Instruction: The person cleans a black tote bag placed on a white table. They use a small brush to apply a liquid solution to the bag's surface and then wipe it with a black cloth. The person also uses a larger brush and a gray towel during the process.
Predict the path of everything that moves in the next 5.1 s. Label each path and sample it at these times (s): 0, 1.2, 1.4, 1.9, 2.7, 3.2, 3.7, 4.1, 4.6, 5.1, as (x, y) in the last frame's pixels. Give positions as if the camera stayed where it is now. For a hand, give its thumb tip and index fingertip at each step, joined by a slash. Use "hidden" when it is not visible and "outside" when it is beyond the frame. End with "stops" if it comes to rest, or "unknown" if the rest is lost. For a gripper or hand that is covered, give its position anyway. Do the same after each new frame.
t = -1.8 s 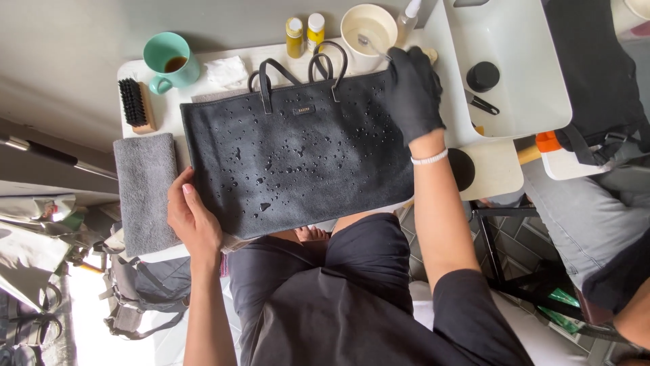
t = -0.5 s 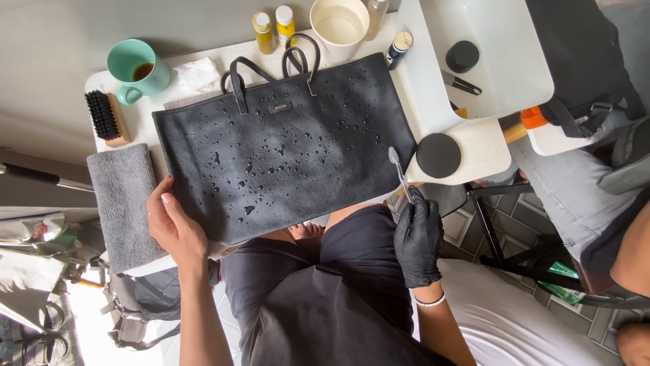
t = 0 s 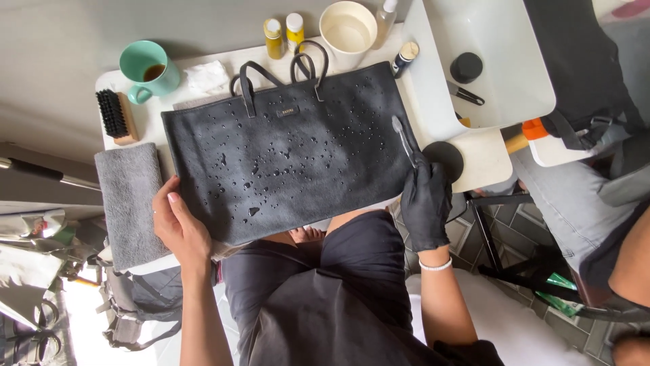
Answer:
small gray toothbrush: (407, 146) (376, 68) (406, 105) (409, 167) (379, 185) (374, 183) (311, 221) (362, 90) (361, 44) (345, 134)
right hand: (412, 172)/(416, 154) (400, 83)/(388, 84) (425, 137)/(420, 121) (417, 192)/(418, 178) (387, 215)/(386, 198) (381, 210)/(381, 197) (330, 246)/(322, 225) (372, 119)/(380, 100) (382, 50)/(368, 52) (363, 157)/(357, 142)

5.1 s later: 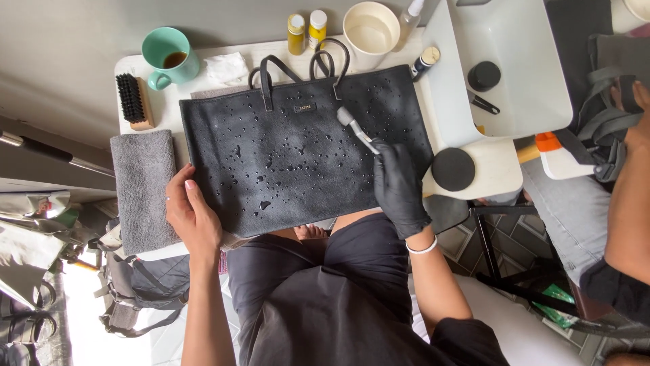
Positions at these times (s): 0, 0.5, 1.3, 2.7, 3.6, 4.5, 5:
small gray toothbrush: (362, 134) (323, 131) (253, 136) (385, 44) (341, 181) (385, 90) (387, 45)
right hand: (378, 158)/(373, 143) (339, 159)/(337, 141) (274, 160)/(266, 145) (408, 59)/(393, 54) (356, 208)/(355, 190) (387, 90)/(382, 74) (403, 65)/(399, 56)

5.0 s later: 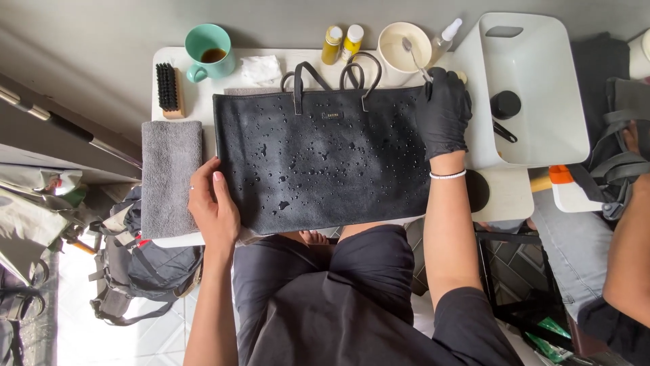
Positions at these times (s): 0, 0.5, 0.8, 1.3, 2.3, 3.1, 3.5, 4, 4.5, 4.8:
small gray toothbrush: (418, 65) (412, 64) (410, 61) (409, 62) (413, 66) (422, 73) (336, 135) (321, 142) (312, 146) (320, 139)
right hand: (432, 86)/(428, 77) (433, 75)/(424, 61) (422, 80)/(418, 60) (413, 81)/(424, 51) (413, 80)/(417, 71) (429, 93)/(428, 74) (353, 152)/(340, 135) (337, 160)/(321, 144) (325, 158)/(313, 152) (335, 152)/(321, 144)

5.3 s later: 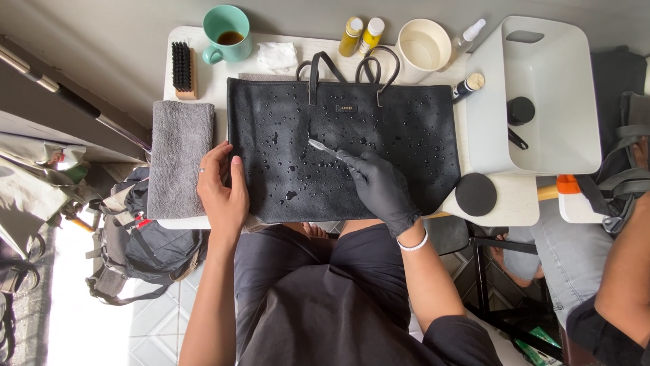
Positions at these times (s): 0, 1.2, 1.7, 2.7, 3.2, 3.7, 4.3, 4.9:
small gray toothbrush: (337, 155) (341, 178) (338, 174) (330, 202) (313, 205) (291, 198) (279, 198) (301, 177)
left hand: (234, 157)/(230, 148) (233, 157)/(226, 144) (233, 159)/(227, 145) (221, 160)/(223, 144) (210, 163)/(223, 144) stops
right hand: (349, 167)/(336, 156) (353, 198)/(341, 176) (351, 195)/(337, 171) (351, 223)/(337, 202) (331, 225)/(318, 206) (307, 214)/(292, 197) (298, 213)/(282, 193) (315, 197)/(299, 175)

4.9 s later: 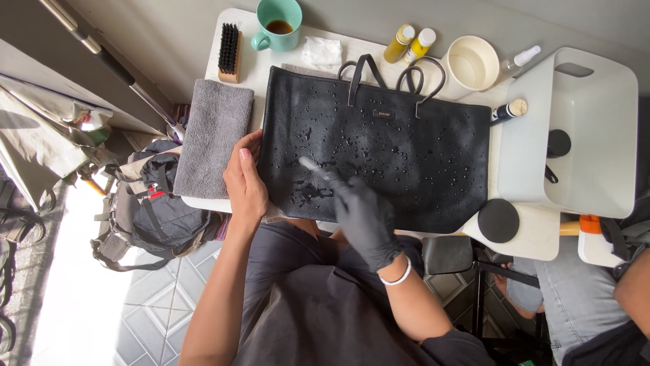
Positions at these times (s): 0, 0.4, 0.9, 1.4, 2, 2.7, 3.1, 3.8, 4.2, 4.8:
small gray toothbrush: (326, 175) (308, 166) (318, 156) (323, 132) (308, 110) (349, 103) (346, 115) (381, 148) (391, 163) (370, 197)
left hand: (240, 150)/(258, 132) (242, 150)/(258, 132) (245, 149)/(258, 132) (247, 148)/(258, 130) (250, 148)/(260, 130) (250, 146)/(261, 130) stops
right hand: (337, 197)/(325, 173) (322, 187)/(309, 167) (328, 179)/(318, 154) (323, 147)/(316, 128) (312, 123)/(303, 113) (352, 119)/(341, 93) (351, 135)/(344, 120) (386, 164)/(379, 146) (394, 178)/(388, 167) (382, 213)/(374, 199)

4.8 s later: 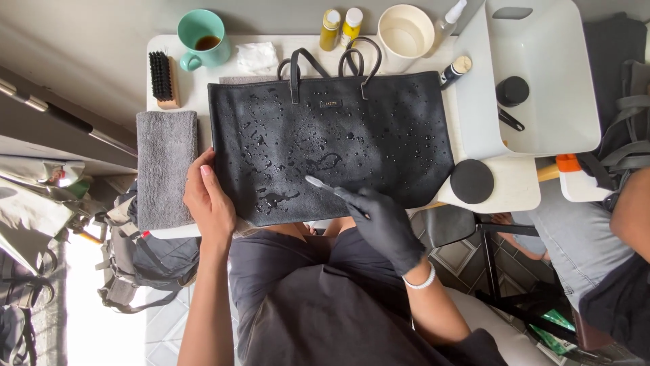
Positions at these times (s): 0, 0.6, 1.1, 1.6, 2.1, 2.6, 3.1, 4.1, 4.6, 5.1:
small gray toothbrush: (334, 190) (370, 201) (400, 196) (392, 189) (390, 180) (379, 152) (375, 153) (365, 114) (336, 108) (336, 114)
right hand: (349, 203)/(339, 191) (382, 221)/(374, 207) (408, 217)/(403, 200) (398, 209)/(392, 195) (400, 197)/(395, 184) (387, 171)/(380, 157) (381, 167)/(378, 155) (369, 124)/(365, 114) (343, 118)/(335, 109) (341, 126)/(335, 115)

